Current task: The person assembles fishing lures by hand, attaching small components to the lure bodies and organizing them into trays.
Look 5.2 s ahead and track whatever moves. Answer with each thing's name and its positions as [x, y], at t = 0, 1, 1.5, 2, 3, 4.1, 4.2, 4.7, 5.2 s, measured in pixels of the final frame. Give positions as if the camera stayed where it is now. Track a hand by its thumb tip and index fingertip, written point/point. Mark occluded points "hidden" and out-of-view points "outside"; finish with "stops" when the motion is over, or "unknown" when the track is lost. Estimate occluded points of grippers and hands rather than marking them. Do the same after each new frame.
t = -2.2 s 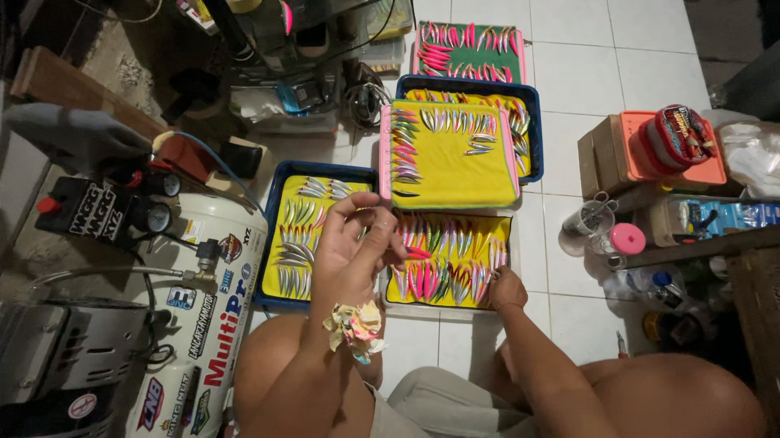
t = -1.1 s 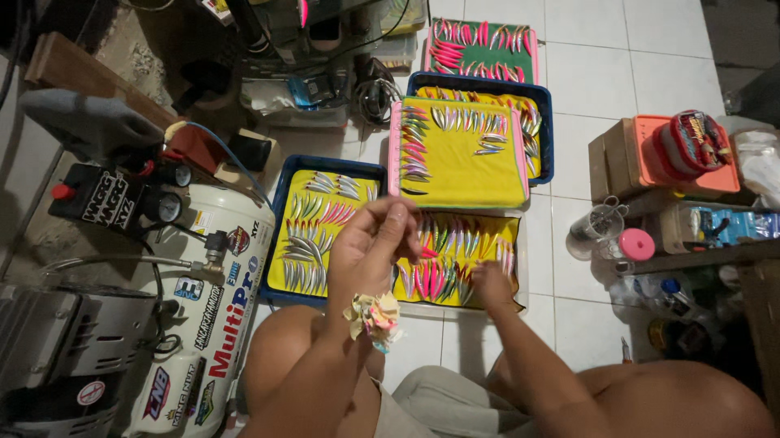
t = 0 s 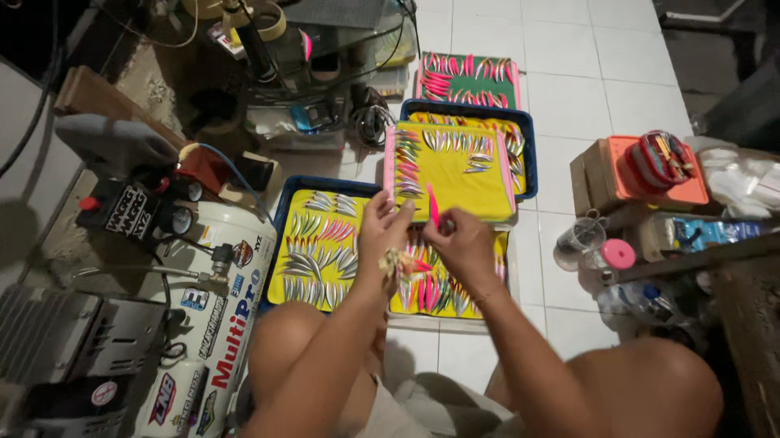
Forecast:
pink and silver fishing lure: [434, 208] [471, 305] [480, 311] [481, 314] [479, 289] [458, 287] [455, 267] [454, 258] [455, 257]
left hand: [413, 204]/[394, 196] [468, 276]/[485, 284] [481, 283]/[498, 297] [484, 285]/[498, 300] [492, 294]/[487, 284] [480, 285]/[472, 275] [470, 275]/[461, 265] [466, 270]/[471, 255] [466, 268]/[469, 254]
right hand: [425, 227]/[438, 233] [502, 273]/[501, 260] [505, 281]/[497, 272] [503, 282]/[497, 282] [503, 280]/[503, 287] [495, 286]/[493, 277] [490, 288]/[494, 278] [480, 289]/[478, 293] [476, 295]/[475, 288]

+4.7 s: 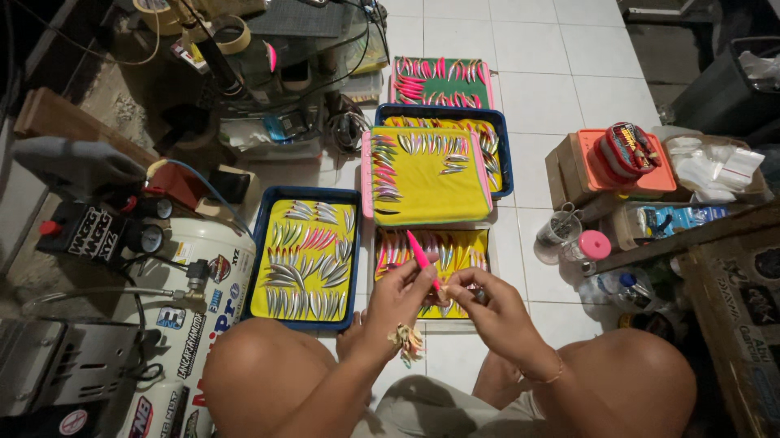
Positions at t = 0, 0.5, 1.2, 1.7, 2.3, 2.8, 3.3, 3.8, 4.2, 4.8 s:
pink and silver fishing lure: [422, 259] [421, 258] [426, 267] [435, 285] [449, 289] [432, 313] [435, 314] [438, 310] [438, 314] [427, 296]
small gray-handled craft knife: [479, 294] [481, 299] [489, 291] [485, 293] [507, 283] [526, 280] [507, 302] [490, 302] [509, 293] hidden
left hand: [433, 271]/[439, 255] [432, 269]/[437, 254] [438, 278]/[438, 256] [435, 275]/[443, 280] [457, 297]/[468, 286] [447, 289]/[455, 287] [449, 289]/[454, 280] [456, 297]/[452, 290] [451, 289]/[456, 282] [432, 268]/[436, 260]
right hand: [448, 289]/[446, 293] [443, 295]/[442, 288] [449, 293]/[451, 299] [458, 280]/[453, 275] [476, 274]/[474, 276] [493, 263]/[489, 256] [472, 278]/[472, 268] [463, 284]/[459, 279] [476, 272]/[472, 265] [415, 346]/[403, 334]

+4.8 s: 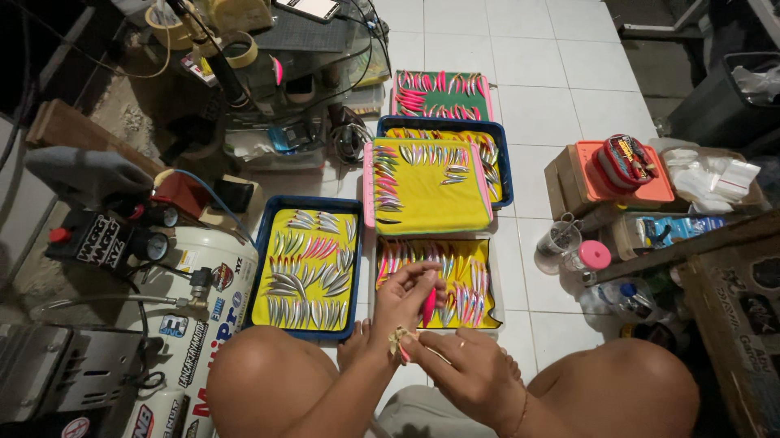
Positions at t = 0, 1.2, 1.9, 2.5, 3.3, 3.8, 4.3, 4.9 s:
pink and silver fishing lure: [429, 303] [473, 263] [474, 304] [448, 329] stops
small gray-handled craft knife: hidden [499, 293] [498, 296] [498, 300] [498, 317] [522, 289] [508, 317] [533, 293]
left hand: [434, 275]/[438, 268] [435, 277]/[437, 287] [441, 286]/[445, 283] [449, 292]/[468, 305] [467, 306]/[475, 315] [456, 309]/[472, 320] [460, 313]/[471, 332] [459, 310]/[473, 331]
right hand: [419, 352]/[407, 339] [472, 275]/[465, 272] [475, 287]/[456, 286] [461, 295]/[461, 276] [477, 287]/[468, 291] [486, 276]/[479, 269] [486, 296]/[472, 301] [499, 275]/[491, 269]

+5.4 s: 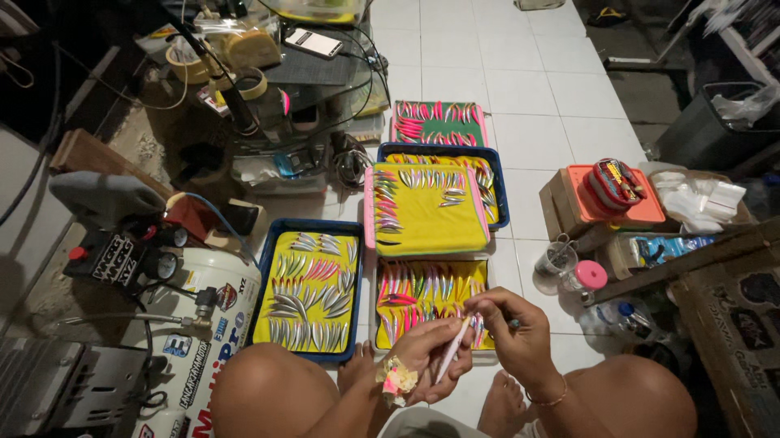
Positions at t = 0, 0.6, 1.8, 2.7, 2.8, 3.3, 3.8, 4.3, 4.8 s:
pink and silver fishing lure: [452, 349] [440, 333] [459, 311] [493, 289] [501, 291] [480, 321] [486, 322] [471, 308] [446, 289]
small gray-handled craft knife: [513, 324] [515, 309] [482, 320] [510, 295] [511, 295] [492, 334] [490, 335] [483, 332] [480, 323]
left hand: [458, 322]/[468, 342] [439, 301]/[450, 304] [424, 294]/[426, 288] [535, 390]/[548, 364] [520, 377]/[532, 341] [442, 294]/[450, 290] [426, 291]/[431, 294] [417, 283]/[423, 280] [428, 297]/[429, 290]
right hand: [481, 303]/[472, 304] [485, 294]/[485, 283] [443, 319]/[456, 312] [468, 287]/[481, 278] [469, 288]/[482, 279] [459, 318]/[461, 300] [459, 320]/[460, 299] [455, 317]/[455, 300] [451, 317]/[442, 298]

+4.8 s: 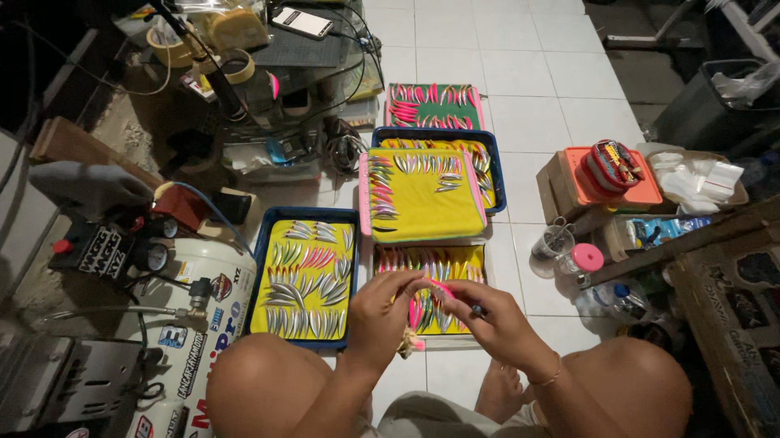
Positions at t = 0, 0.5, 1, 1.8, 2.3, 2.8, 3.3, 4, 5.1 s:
pink and silver fishing lure: [440, 290] [461, 241] [422, 222] stops
pink, orange and blue fishing lure: hidden hidden hidden hidden [391, 282] [393, 281] [393, 283] [401, 250] [444, 317]
small gray-handled craft knife: [478, 310] hidden hidden hidden hidden hidden hidden hidden [501, 293]
left hand: [426, 286]/[426, 278] [309, 250]/[323, 265] [298, 251]/[321, 272] [300, 257]/[318, 283] [309, 256]/[310, 249] [317, 260]/[320, 249] [314, 256]/[319, 250] [379, 244]/[371, 240] [445, 295]/[460, 309]
right hand: [448, 305]/[440, 286] [463, 252]/[463, 237] [427, 227]/[429, 224] [416, 243]/[418, 249] [403, 285]/[407, 282] [395, 290]/[397, 278] [394, 283]/[396, 280] [390, 253]/[396, 240] [469, 276]/[460, 277]

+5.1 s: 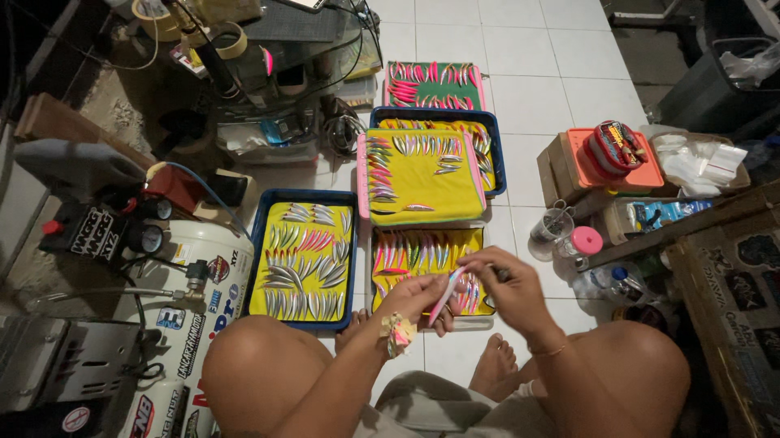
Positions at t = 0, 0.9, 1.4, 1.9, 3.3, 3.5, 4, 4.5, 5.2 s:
pink, orange and blue fishing lure: [444, 299] [441, 307] [438, 307] [440, 306] [437, 287] [434, 286] [443, 274] [429, 284] [410, 256]
small gray-handled craft knife: [502, 275] [501, 273] [492, 285] hidden [484, 267] [482, 266] [488, 272] [480, 280] [468, 294]
left hand: [445, 277]/[459, 292] [449, 279]/[462, 290] [445, 274]/[458, 286] [448, 277]/[457, 291] [456, 287]/[451, 277] [456, 284]/[451, 275] [441, 279]/[444, 270] [448, 286]/[445, 274] [429, 261]/[426, 253]
right hand: [470, 258]/[460, 259] [471, 261]/[468, 255] [464, 267]/[461, 266] [459, 276]/[459, 276] [460, 267]/[459, 268] [459, 267]/[458, 267] [463, 266]/[466, 274] [465, 269]/[455, 265] [443, 285]/[440, 283]

